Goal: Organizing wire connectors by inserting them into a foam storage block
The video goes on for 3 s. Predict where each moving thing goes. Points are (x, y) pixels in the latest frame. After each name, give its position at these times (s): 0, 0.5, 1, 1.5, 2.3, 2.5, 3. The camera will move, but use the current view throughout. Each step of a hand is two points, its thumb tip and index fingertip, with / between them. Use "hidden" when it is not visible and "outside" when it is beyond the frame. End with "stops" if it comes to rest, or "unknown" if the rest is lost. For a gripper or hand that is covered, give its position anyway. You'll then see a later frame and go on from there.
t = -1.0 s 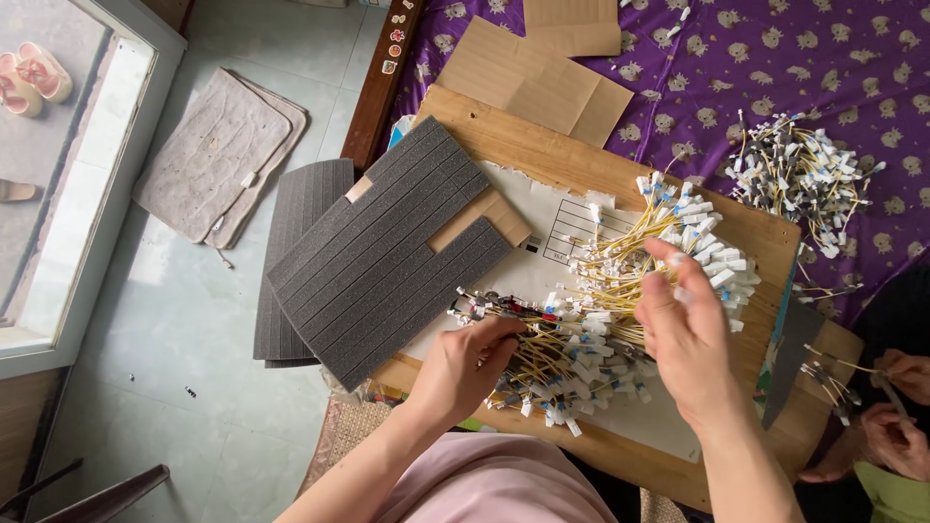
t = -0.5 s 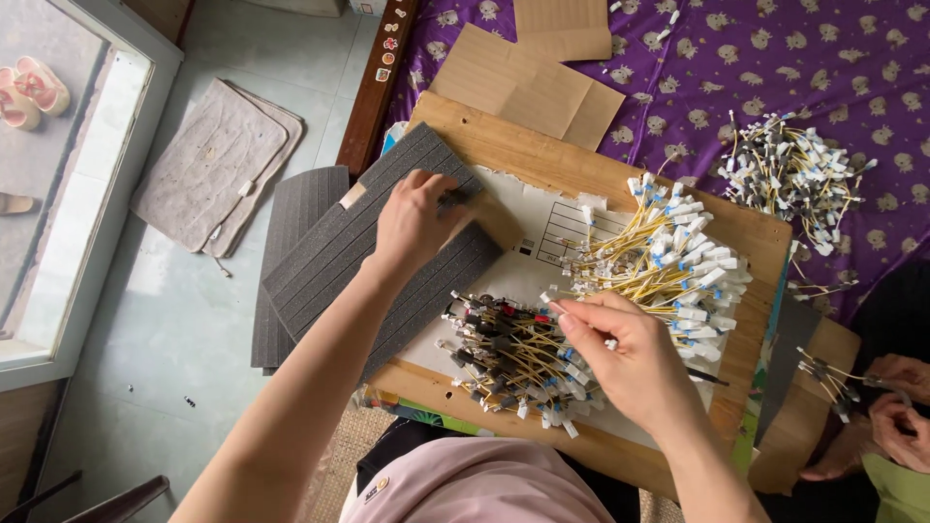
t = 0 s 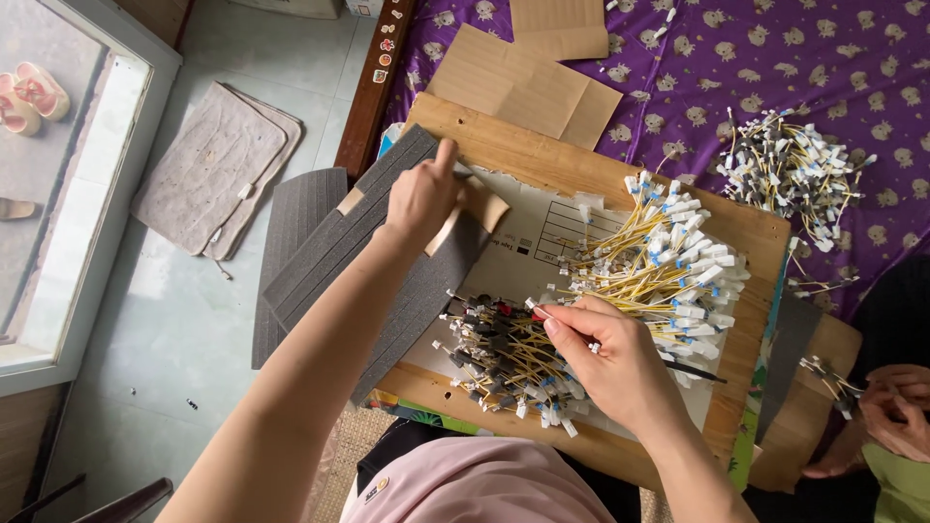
short wire with white connectors: (558, 323) (539, 325) (522, 318) (513, 314) (531, 319) (533, 322) (550, 320)
small gray foam piece: hidden (432, 177) (427, 196) (466, 295) (511, 321) (513, 318) (521, 325)
left hand: (446, 186)/(451, 158) (407, 165)/(397, 138) (420, 201)/(437, 192) (457, 306)/(446, 238) (508, 327)/(471, 279) (517, 316)/(470, 275) (485, 332)/(472, 323)
right hand: (551, 323)/(538, 310) (531, 327)/(518, 313) (517, 321)/(511, 312) (540, 336)/(509, 295) (526, 325)/(517, 295) (531, 330)/(518, 302) (538, 320)/(539, 329)

